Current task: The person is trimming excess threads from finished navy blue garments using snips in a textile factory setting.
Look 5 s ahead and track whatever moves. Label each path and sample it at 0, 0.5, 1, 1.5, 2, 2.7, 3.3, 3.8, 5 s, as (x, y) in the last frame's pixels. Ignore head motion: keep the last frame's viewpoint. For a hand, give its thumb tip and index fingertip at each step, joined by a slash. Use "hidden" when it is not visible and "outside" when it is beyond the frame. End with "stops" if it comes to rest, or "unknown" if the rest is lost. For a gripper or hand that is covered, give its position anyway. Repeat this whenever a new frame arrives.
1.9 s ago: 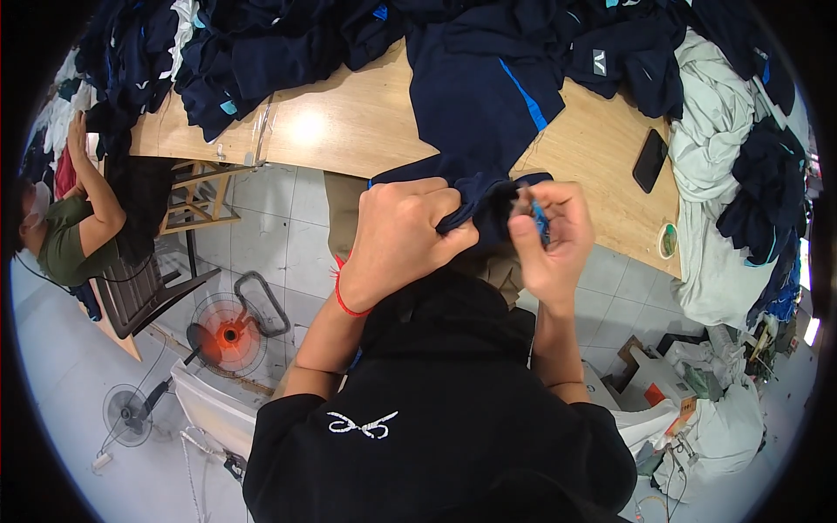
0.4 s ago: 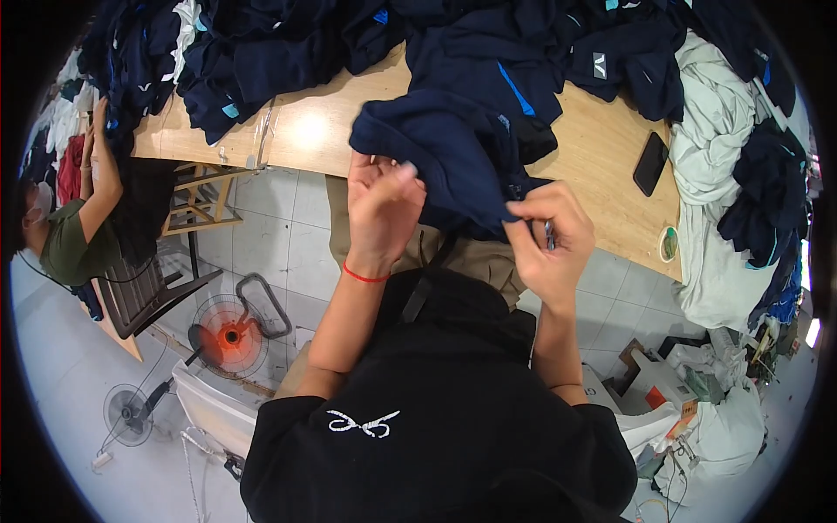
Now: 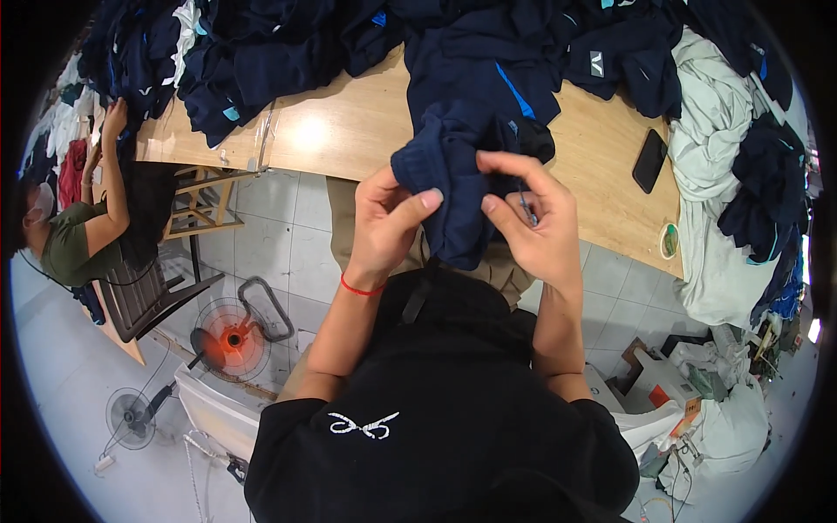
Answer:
navy shorts with blue stripes: (460, 177) (470, 168) (446, 159) (446, 161) (438, 173) (455, 173) (436, 151) (436, 151) (438, 173)
blue-handled thread snips: (530, 211) (472, 288) (482, 255) (475, 236) (528, 189) (563, 189) (526, 184) (490, 194) (515, 180)
left hand: (427, 194)/(432, 154) (448, 179)/(436, 152) (383, 141)/(378, 127) (397, 172)/(384, 136) (368, 156)/(329, 130) (432, 173)/(427, 143) (449, 173)/(451, 180) (452, 183)/(449, 190) (435, 184)/(430, 133)
right hand: (486, 200)/(487, 169) (459, 255)/(462, 239) (471, 244)/(459, 194) (453, 222)/(439, 194) (508, 175)/(513, 163) (538, 178)/(535, 185) (517, 200)/(525, 196) (478, 194)/(499, 191) (486, 167)/(490, 161)

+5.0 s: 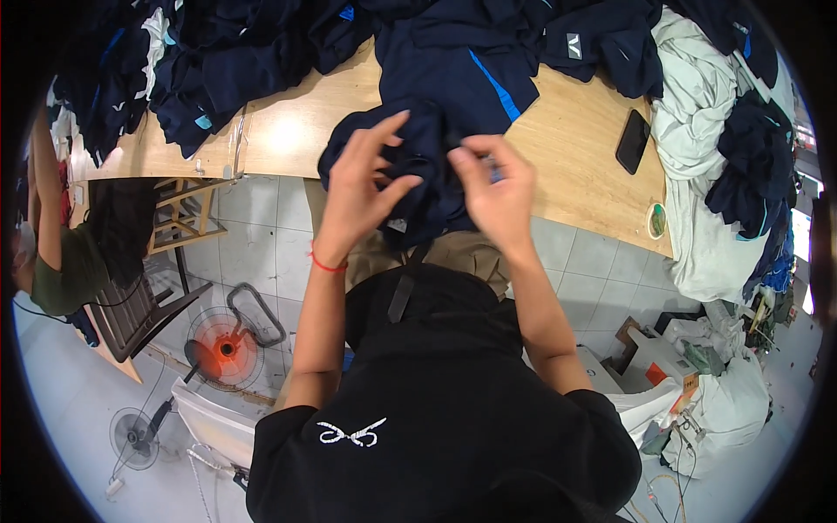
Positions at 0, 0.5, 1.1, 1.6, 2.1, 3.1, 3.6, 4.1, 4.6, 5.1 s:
navy shorts with blue stripes: (412, 167) (400, 186) (382, 208) (380, 203) (402, 193) (388, 80) (401, 96) (401, 104) (418, 114) (445, 92)
blue-handled thread snips: (493, 169) (490, 198) (462, 159) (613, 203) (503, 179) (489, 215) (508, 118) (586, 125) (584, 147) (759, 141)
left hand: (411, 178)/(402, 126) (366, 201)/(361, 196) (338, 254)/(333, 251) (326, 241)/(324, 238) (348, 262)/(341, 252) (369, 124)/(381, 104) (343, 113)/(324, 99) (256, 114)/(245, 110) (299, 149)/(294, 140) (172, 35)/(153, 8)
right hand: (463, 158)/(466, 151) (471, 184)/(471, 183) (458, 156)/(466, 143) (602, 190)/(611, 184) (462, 169)/(472, 167) (456, 201)/(456, 197) (493, 109)/(490, 109) (565, 115)/(581, 113) (559, 149)/(562, 135) (712, 86)/(733, 70)

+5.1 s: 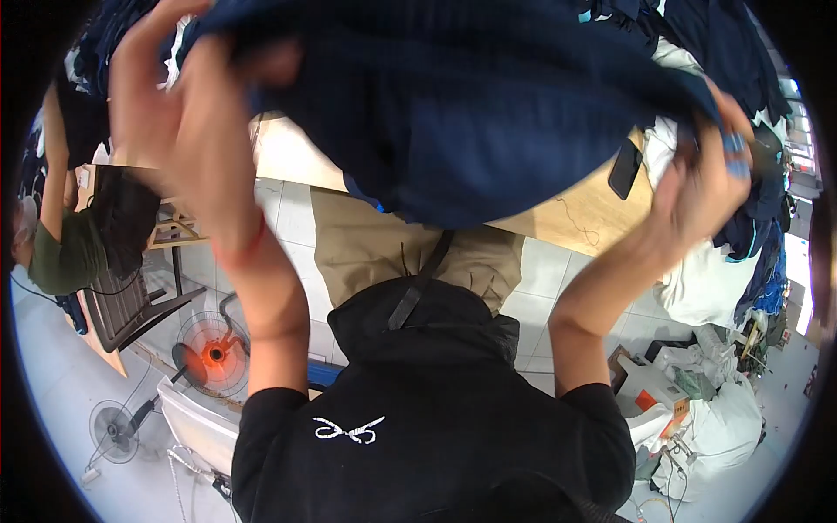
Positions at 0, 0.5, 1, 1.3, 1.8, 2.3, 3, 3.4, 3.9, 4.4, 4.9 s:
navy shorts with blue stripes: (458, 111) (429, 122) (437, 113) (444, 121) (445, 133) (422, 152) (438, 135) (437, 133) (435, 132) (437, 125) (437, 121)
blue-handled thread snips: (736, 154) (556, 199) (469, 205) (538, 190) (559, 197) (566, 175) (558, 202) (555, 198) (540, 208) (545, 204) (475, 205)
left hand: (230, 27)/outside (373, 182)/(354, 160) (417, 187)/(406, 145) (386, 177)/(387, 153) (375, 165)/(371, 147) (295, 174)/(307, 179) (265, 176)/(309, 133) (267, 178)/(314, 132) (410, 167)/(313, 135) (415, 180)/(312, 145) (412, 185)/(319, 141)
right hand: (692, 109)/(712, 92) (533, 188)/(533, 186) (438, 192)/(442, 196) (507, 180)/(508, 193) (522, 184)/(524, 185) (556, 171)/(552, 181) (558, 180)/(556, 184) (551, 177)/(548, 175) (533, 193)/(537, 205) (522, 189)/(515, 173) (446, 206)/(474, 192)

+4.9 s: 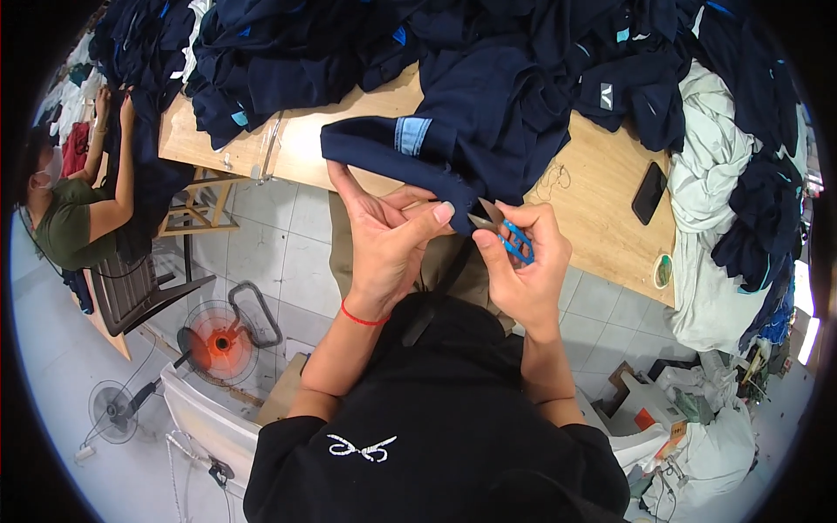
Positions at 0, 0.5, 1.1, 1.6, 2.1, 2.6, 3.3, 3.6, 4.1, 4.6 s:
left hand: (442, 208)/(344, 148) (446, 221)/(349, 147) (442, 220)/(361, 149) (444, 224)/(355, 151) (445, 223)/(354, 151) (446, 223)/(356, 152) (448, 229)/(354, 153) stops
right hand: (475, 231)/(504, 218) (476, 230)/(496, 227) (474, 236)/(496, 231) (498, 228)/(515, 223) (473, 238)/(492, 232) (473, 234)/(490, 230) (475, 231)/(488, 229) (481, 228)/(492, 227) (481, 229)/(494, 228) (473, 231)/(489, 231)

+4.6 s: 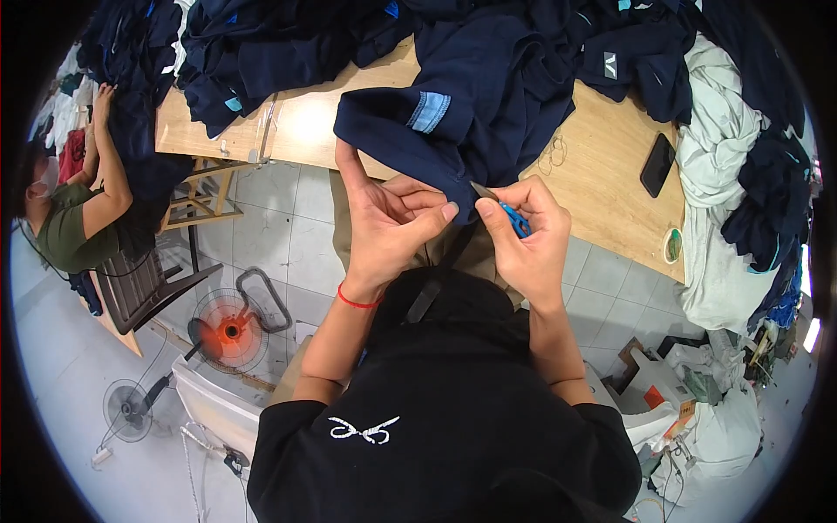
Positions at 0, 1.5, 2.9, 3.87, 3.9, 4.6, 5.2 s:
navy shorts with blue stripes: (476, 115) (464, 114) (462, 153) (479, 148) (477, 147) (465, 163) (460, 139)
blue-handled thread snips: (505, 211) (581, 180) (585, 194) (586, 197) (588, 197) (608, 189) (565, 206)
left hand: (449, 207)/(350, 125) (343, 79)/(366, 70) (309, 159)/(336, 141) (345, 157)/(398, 128) (352, 157)/(405, 127) (330, 165)/(345, 177) (350, 173)/(374, 164)
right hand: (476, 203)/(493, 202) (563, 159)/(558, 158) (583, 190)/(568, 184) (573, 183)/(572, 188) (578, 183)/(576, 189) (602, 187)/(591, 178) (536, 196)/(535, 154)

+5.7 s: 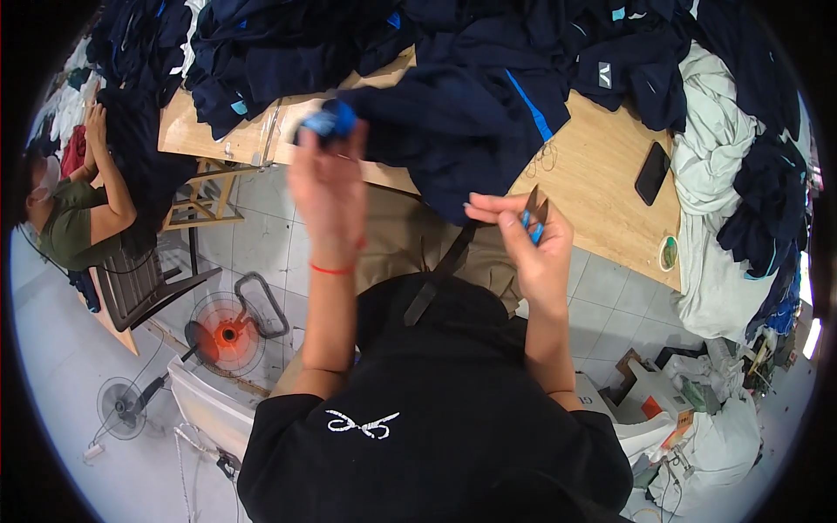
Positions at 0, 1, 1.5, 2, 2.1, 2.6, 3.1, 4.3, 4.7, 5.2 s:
navy shorts with blue stripes: (445, 131) (402, 126) (462, 108) (481, 128) (481, 128) (486, 141) (480, 152) (491, 158) (480, 158) (479, 156)
blue-handled thread snips: (534, 217) (564, 194) (658, 107) (625, 247) (622, 235) (578, 154) (574, 205) (556, 213) (569, 206) (559, 225)
left hand: (313, 135)/(332, 112) (309, 82)/(290, 66) (293, 15)/outside (335, 167)/(341, 150) (361, 165)/(361, 151) (398, 82)/(375, 65) (386, 192)/(363, 155) (459, 157)/(473, 140) (478, 218)/(471, 181) (479, 223)/(476, 209)
right hand: (505, 211)/(497, 208) (532, 183)/(532, 173) (644, 99)/(649, 87) (609, 232)/(610, 222) (608, 220)/(605, 215) (559, 150)/(567, 146) (557, 202)/(561, 196) (538, 203)/(543, 198) (554, 197)/(558, 194) (575, 199)/(570, 180)

